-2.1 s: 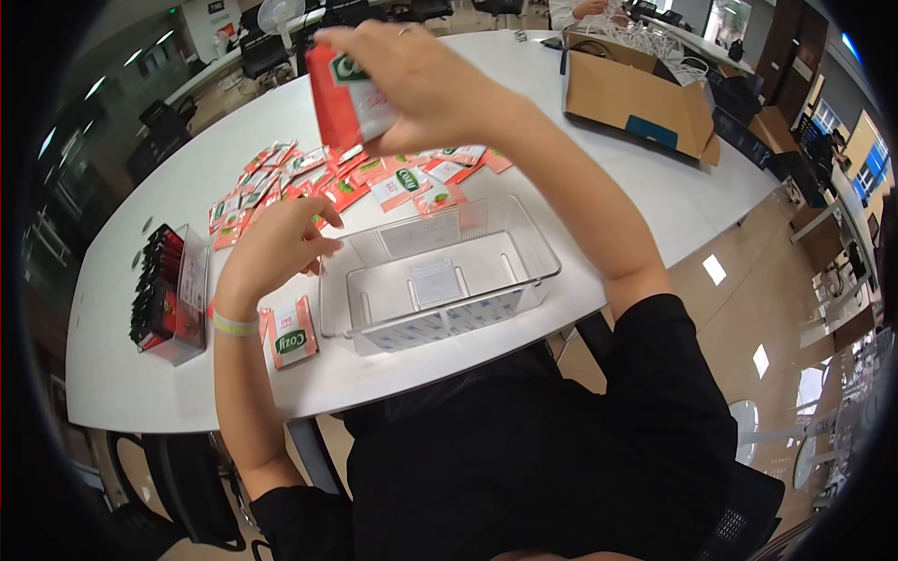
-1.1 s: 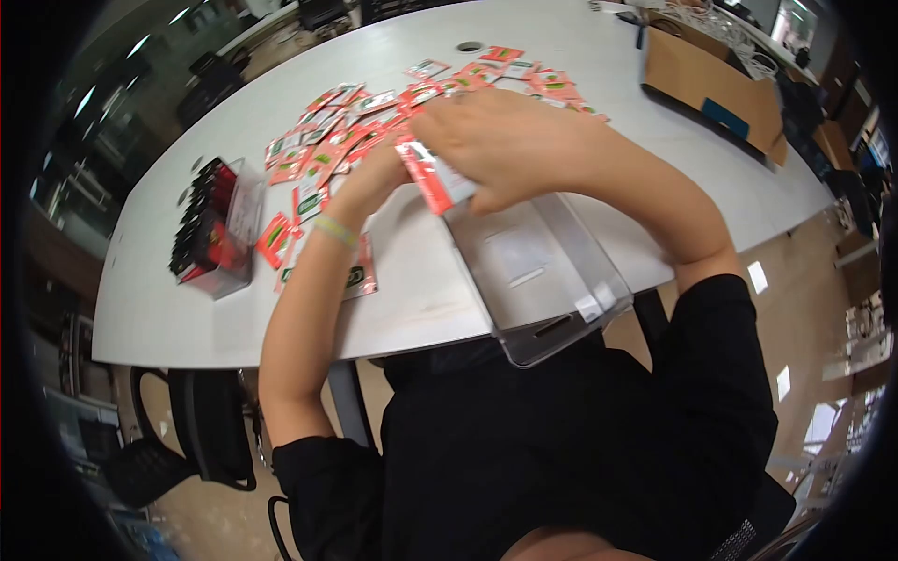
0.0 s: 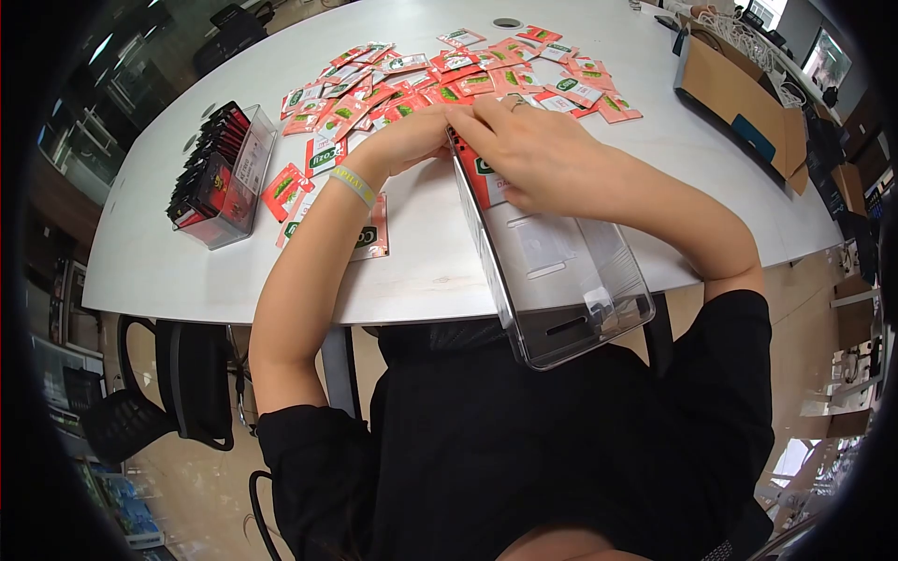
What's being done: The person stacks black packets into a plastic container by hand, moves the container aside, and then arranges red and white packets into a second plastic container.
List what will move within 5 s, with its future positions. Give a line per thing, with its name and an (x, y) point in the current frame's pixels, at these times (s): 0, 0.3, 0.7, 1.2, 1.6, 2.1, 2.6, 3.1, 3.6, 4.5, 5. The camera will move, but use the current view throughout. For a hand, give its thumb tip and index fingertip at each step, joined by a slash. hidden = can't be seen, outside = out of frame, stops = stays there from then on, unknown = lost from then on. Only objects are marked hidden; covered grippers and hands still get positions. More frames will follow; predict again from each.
red and white Cozy tea packet: (326, 156) (326, 156) (326, 156) (326, 156) (324, 155) (344, 135) (470, 64) (490, 60) (493, 66) (493, 97) (495, 95)
red and white Cozy tea packet: hidden hidden hidden hidden hidden hidden (374, 98) (377, 86) (412, 87) hidden hidden
left hand: (472, 109)/(493, 123) (468, 102)/(488, 115) (451, 86)/(472, 102) (393, 62)/(408, 84) (346, 135)/(309, 134) (366, 130)/(339, 132) (464, 72)/(462, 66) (417, 127)/(403, 108) (407, 92)/(407, 81) (472, 121)/(458, 119) (457, 114)/(463, 98)
right hand: (518, 170)/(472, 121) (513, 159)/(467, 97) (506, 169)/(447, 93) (505, 170)/(429, 87) (484, 120)/(466, 41) (504, 101)/(504, 88) (491, 107)/(504, 104) (504, 73)/(502, 90) (506, 77)/(502, 68) (513, 70)/(507, 74) (495, 113)/(491, 75)

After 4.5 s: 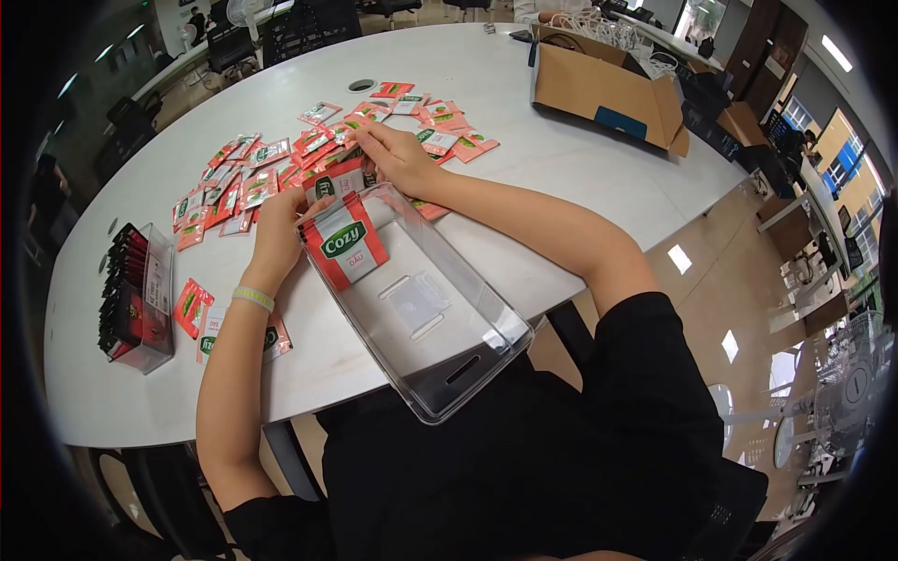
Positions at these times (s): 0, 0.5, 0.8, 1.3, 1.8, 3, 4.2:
red and white Cozy tea packet: (334, 184) (335, 182) (335, 184) (333, 175) (333, 173) (351, 177) (358, 267)
left hand: (331, 203)/(321, 203) (316, 200)/(317, 184) (316, 192)/(319, 174) (322, 188)/(316, 173) (315, 185)/(316, 174) (316, 193)/(314, 183) (317, 209)/(321, 197)
right hand: (357, 144)/(355, 147) (351, 189)/(339, 154) (353, 190)/(337, 169) (355, 182)/(338, 149) (352, 188)/(341, 133) (363, 166)/(363, 154) (387, 268)/(353, 232)

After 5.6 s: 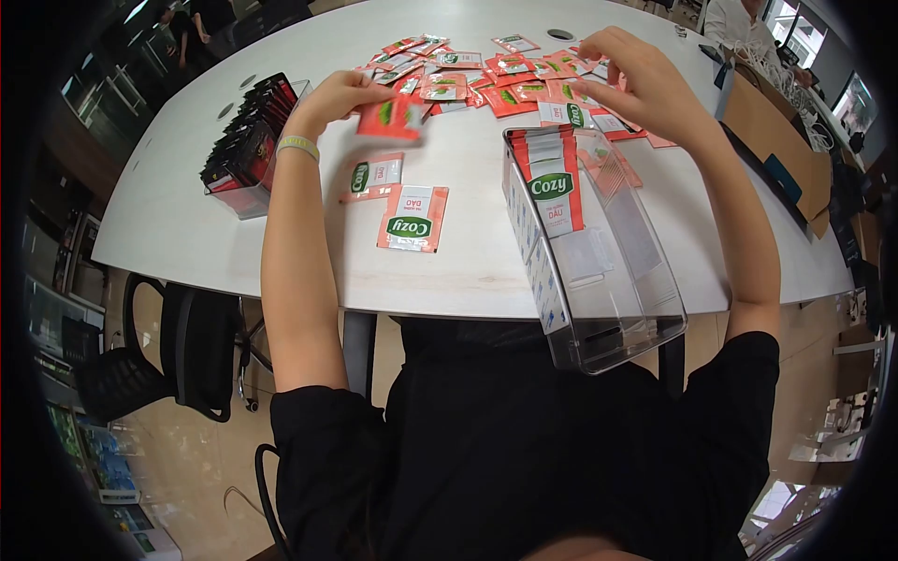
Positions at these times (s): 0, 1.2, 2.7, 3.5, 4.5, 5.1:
red and white Cozy tea packet: (391, 118) (569, 226) (563, 202) stops
left hand: (392, 94)/(374, 102) (461, 114)/(437, 97) (468, 108)/(455, 91) (468, 105)/(458, 93) (472, 111)/(463, 90) (587, 92)/(585, 68)
right hand: (581, 88)/(586, 57) (577, 212)/(586, 191) (568, 166)/(586, 140) (687, 557)/outside (723, 509)/(705, 511) (773, 265)/(756, 226)

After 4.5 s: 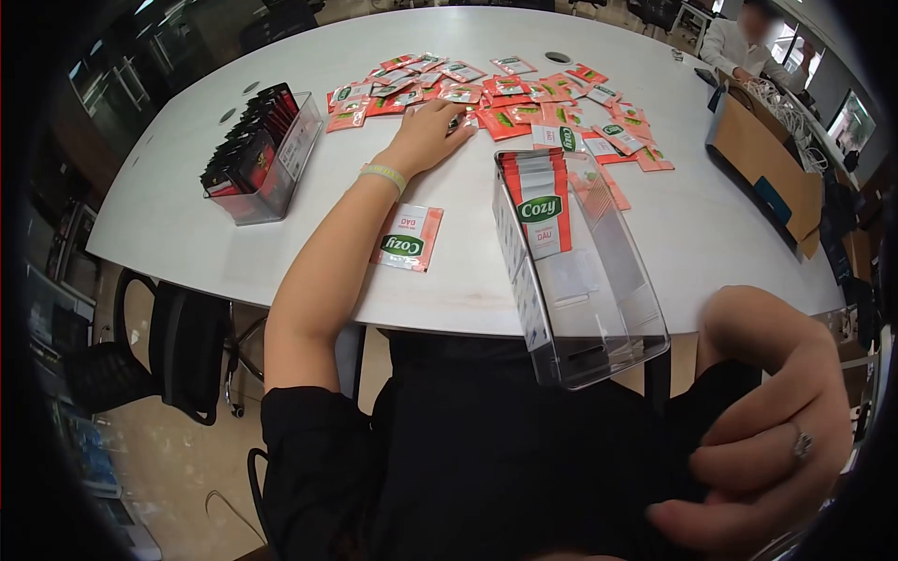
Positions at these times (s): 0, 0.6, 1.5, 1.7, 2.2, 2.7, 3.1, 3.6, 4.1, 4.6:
red and white Cozy tea packet: hidden hidden hidden hidden hidden (511, 123) (511, 123) (527, 101) (594, 108) (549, 228)
left hand: (467, 131)/(460, 110) (576, 118)/(576, 94) outside outside (607, 83)/(639, 90) (517, 108)/(507, 92) (494, 138)/(471, 108) (500, 113)/(506, 103) (489, 133)/(471, 112) (490, 132)/(463, 121)
right hand: (700, 518)/(682, 520) (751, 284)/(730, 247) (595, 88)/(593, 81) (601, 83)/(597, 74) (611, 77)/(604, 66) (556, 97)/(552, 60) (537, 132)/(554, 129) (536, 97)/(535, 115) (604, 103)/(602, 95) (560, 223)/(585, 204)

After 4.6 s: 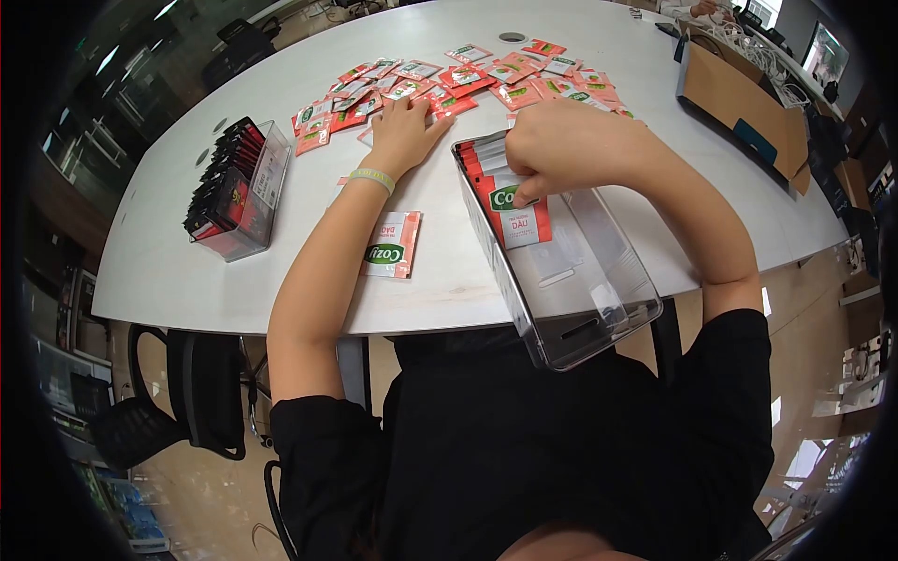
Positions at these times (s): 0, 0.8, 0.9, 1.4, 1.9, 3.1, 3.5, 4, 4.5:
red and white Cozy tea packet: (436, 116) (444, 100) (448, 102) (480, 101) (540, 244) (513, 210) (506, 214) (496, 222) hidden
left hand: (452, 124)/(425, 119) (433, 73)/(435, 99) (432, 70)/(441, 97) (424, 45)/(484, 71) (408, 72)/(437, 95) (419, 77)/(438, 103) (426, 80)/(440, 104) (427, 84)/(441, 109) (426, 87)/(442, 111)
right hand: (529, 202)/(552, 179) (505, 123)/(535, 93) (501, 104)/(507, 74) (503, 93)/(452, 72) (553, 241)/(559, 208) (514, 198)/(491, 141) (526, 192)/(493, 158) (520, 208)/(485, 169) (501, 218)/(435, 153)

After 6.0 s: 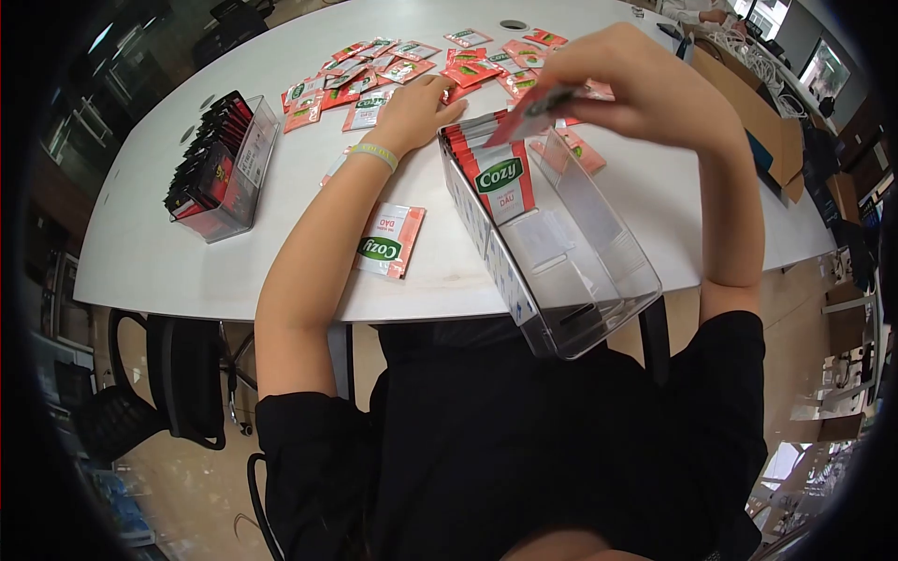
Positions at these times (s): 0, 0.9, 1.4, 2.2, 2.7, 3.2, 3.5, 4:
red and white Cozy tea packet: (530, 114) (505, 192) (516, 187) stops
red and white Cozy tea packet: hidden (456, 92) (454, 90) (444, 72) (475, 64) outside outside (537, 195)
left hand: (463, 105)/(452, 87) (461, 105)/(446, 84) (462, 105)/(443, 87) (426, 62)/(421, 78) (441, 46)/(456, 65) (459, 17)/(480, 25) (463, 41)/(471, 47) (452, 82)/(448, 75)
right hand: (564, 113)/(544, 90) (518, 187)/(519, 125) (534, 139)/(532, 104) (543, 124)/(563, 116) (528, 83)/(529, 63) (528, 19)/(527, 25) outside/(552, 1) (580, 180)/(579, 172)

